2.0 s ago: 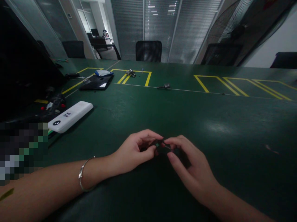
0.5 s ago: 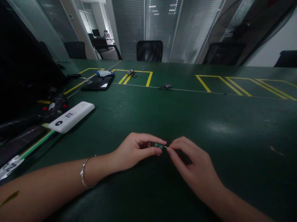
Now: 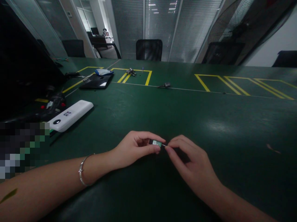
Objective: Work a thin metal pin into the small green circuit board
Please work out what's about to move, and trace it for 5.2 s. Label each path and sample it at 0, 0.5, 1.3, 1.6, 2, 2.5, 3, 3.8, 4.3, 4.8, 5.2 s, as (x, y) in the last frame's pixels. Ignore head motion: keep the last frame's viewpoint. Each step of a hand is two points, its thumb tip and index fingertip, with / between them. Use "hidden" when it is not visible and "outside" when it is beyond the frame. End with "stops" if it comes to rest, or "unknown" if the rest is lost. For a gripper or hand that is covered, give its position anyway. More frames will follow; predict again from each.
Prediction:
small green circuit board: (157, 144) (156, 144) (154, 137) (156, 139) (156, 139) (156, 139) (158, 143) (161, 149) (160, 150) (168, 142) (164, 147)
thin metal pin tool: (165, 146) (165, 146) (162, 140) (163, 139) (162, 140) (163, 140) (164, 140) (166, 141) (159, 147) hidden hidden
small black plastic housing: (154, 142) (153, 141) (152, 137) (154, 138) (154, 139) (154, 138) (155, 138) (153, 147) (152, 151) (157, 142) (158, 146)
left hand: (160, 151)/(166, 142) (160, 151)/(156, 138) (154, 140)/(164, 132) (156, 143)/(163, 135) (156, 143)/(163, 137) (157, 143)/(163, 137) (155, 141)/(160, 139) (163, 160)/(158, 148) (160, 163)/(152, 147) (157, 156)/(160, 138) (160, 159)/(163, 141)
right hand: (169, 148)/(167, 153) (171, 149)/(165, 150) (171, 145)/(161, 142) (171, 145)/(161, 141) (170, 146)/(161, 142) (169, 146)/(161, 142) (170, 144)/(162, 141) (169, 147)/(163, 142) (166, 154)/(161, 149) (170, 147)/(176, 149) (166, 153)/(173, 155)

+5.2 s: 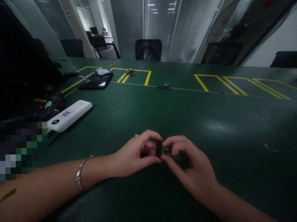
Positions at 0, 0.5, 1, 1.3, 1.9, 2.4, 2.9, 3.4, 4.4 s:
small green circuit board: (164, 150) (163, 151) (157, 148) (157, 145) (154, 139) (155, 140) (154, 139) (153, 138) (155, 142)
thin metal pin tool: hidden hidden hidden (170, 154) (167, 148) (166, 145) (165, 149) (163, 141) (164, 144)
small black plastic housing: (159, 149) (158, 150) (156, 146) (158, 144) (156, 139) (158, 139) (156, 139) (151, 138) (153, 141)
left hand: (161, 162)/(163, 143) (161, 163)/(163, 145) (161, 152)/(163, 144) (159, 150)/(163, 141) (157, 144)/(161, 136) (154, 140)/(165, 135) (153, 140)/(163, 134) (155, 143)/(160, 137) (158, 148)/(163, 141)
right hand: (167, 156)/(174, 159) (166, 155)/(173, 160) (162, 159)/(168, 163) (165, 158)/(170, 159) (165, 154)/(166, 153) (168, 153)/(165, 152) (171, 156)/(165, 153) (171, 148)/(164, 146) (171, 150)/(164, 150)

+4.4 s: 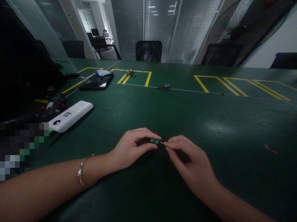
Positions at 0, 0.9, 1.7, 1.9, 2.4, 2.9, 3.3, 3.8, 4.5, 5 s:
small green circuit board: (155, 141) (155, 141) (158, 141) (159, 144) (155, 143) (154, 142) (154, 145) (155, 144) (154, 146) (158, 150)
small black plastic housing: (152, 141) (153, 141) (156, 142) (158, 143) (151, 141) (151, 141) (152, 143) (151, 143) (152, 144) (153, 155)
left hand: (157, 147)/(162, 140) (157, 148)/(162, 140) (155, 138)/(164, 138) (159, 149)/(163, 135) (159, 152)/(157, 140) (159, 150)/(159, 141) (159, 152)/(159, 143) (160, 152)/(158, 143) (158, 154)/(160, 147) (159, 161)/(168, 156)
right hand: (170, 149)/(164, 149) (168, 151)/(163, 151) (168, 151)/(160, 148) (169, 151)/(161, 147) (170, 151)/(160, 144) (169, 150)/(158, 143) (168, 150)/(158, 146) (169, 151)/(158, 145) (169, 149)/(162, 146) (169, 148)/(163, 147)

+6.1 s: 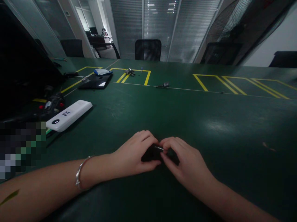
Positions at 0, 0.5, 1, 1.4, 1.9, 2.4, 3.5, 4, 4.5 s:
small green circuit board: (162, 151) (164, 148) (162, 149) (161, 149) (162, 149) (162, 148) (155, 146) (157, 146) (152, 141)
thin metal pin tool: (161, 149) (165, 151) (171, 154) (171, 155) (171, 155) (169, 154) (172, 150) (165, 144) (163, 144)
small black plastic housing: (154, 152) (158, 149) (158, 148) (157, 148) (158, 148) (158, 147) (156, 145) (158, 145) (150, 141)
left hand: (159, 164)/(160, 149) (160, 163)/(163, 143) (160, 162)/(162, 144) (159, 160)/(161, 142) (159, 160)/(161, 143) (163, 156)/(163, 143) (156, 152)/(159, 144) (157, 150)/(162, 143) (157, 147)/(163, 139)
right hand: (166, 154)/(164, 154) (167, 154)/(175, 159) (167, 155)/(172, 159) (168, 153)/(171, 160) (168, 153)/(171, 160) (168, 154)/(171, 160) (168, 150)/(173, 154) (170, 148)/(167, 150) (169, 147)/(165, 150)

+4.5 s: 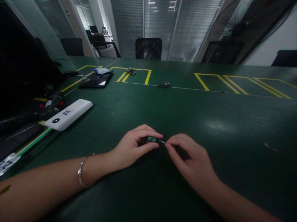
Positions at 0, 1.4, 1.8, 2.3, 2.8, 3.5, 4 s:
small green circuit board: (152, 139) (154, 143) (155, 144) (154, 140) (159, 144) (155, 139) (156, 142)
small black plastic housing: (150, 139) (152, 143) (152, 143) (151, 139) (160, 143) (152, 138) (153, 142)
left hand: (158, 145)/(164, 138) (161, 152)/(165, 143) (161, 153)/(166, 144) (160, 150)/(165, 139) (160, 150)/(165, 136) (158, 147)/(159, 137) (160, 151)/(160, 141)

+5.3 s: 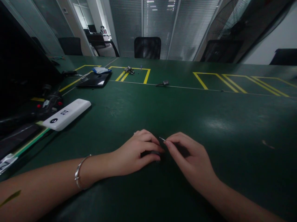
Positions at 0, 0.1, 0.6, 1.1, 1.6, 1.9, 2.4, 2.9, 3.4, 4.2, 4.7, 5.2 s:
small green circuit board: hidden hidden (162, 150) (162, 147) (163, 143) (161, 144) (161, 146) (156, 143) stops
thin metal pin tool: (163, 139) (163, 139) (160, 144) (159, 146) (172, 150) (171, 151) (171, 153) (169, 154) (171, 150) (162, 141) stops
small black plastic housing: (153, 152) (153, 152) (150, 153) (150, 150) (156, 142) (156, 143) (156, 145) (156, 141) (155, 140) (155, 140) (151, 141) (152, 140)
left hand: (160, 159)/(165, 156) (160, 158)/(169, 151) (166, 176)/(156, 147) (155, 156)/(155, 146) (159, 155)/(160, 135) (160, 158)/(162, 138) (161, 159)/(161, 140) (156, 148)/(160, 139) (155, 147)/(158, 137) (154, 141)/(164, 139) (157, 147)/(164, 139) (158, 148)/(164, 139)
right hand: (168, 143)/(165, 148) (168, 143)/(164, 147) (169, 153)/(158, 145) (163, 151)/(158, 147) (166, 148)/(160, 141) (165, 150)/(158, 142) (164, 151)/(157, 144) (163, 153)/(155, 145) (164, 154)/(159, 143) (166, 143)/(164, 148) (166, 143)/(165, 149) (166, 144)/(165, 150)

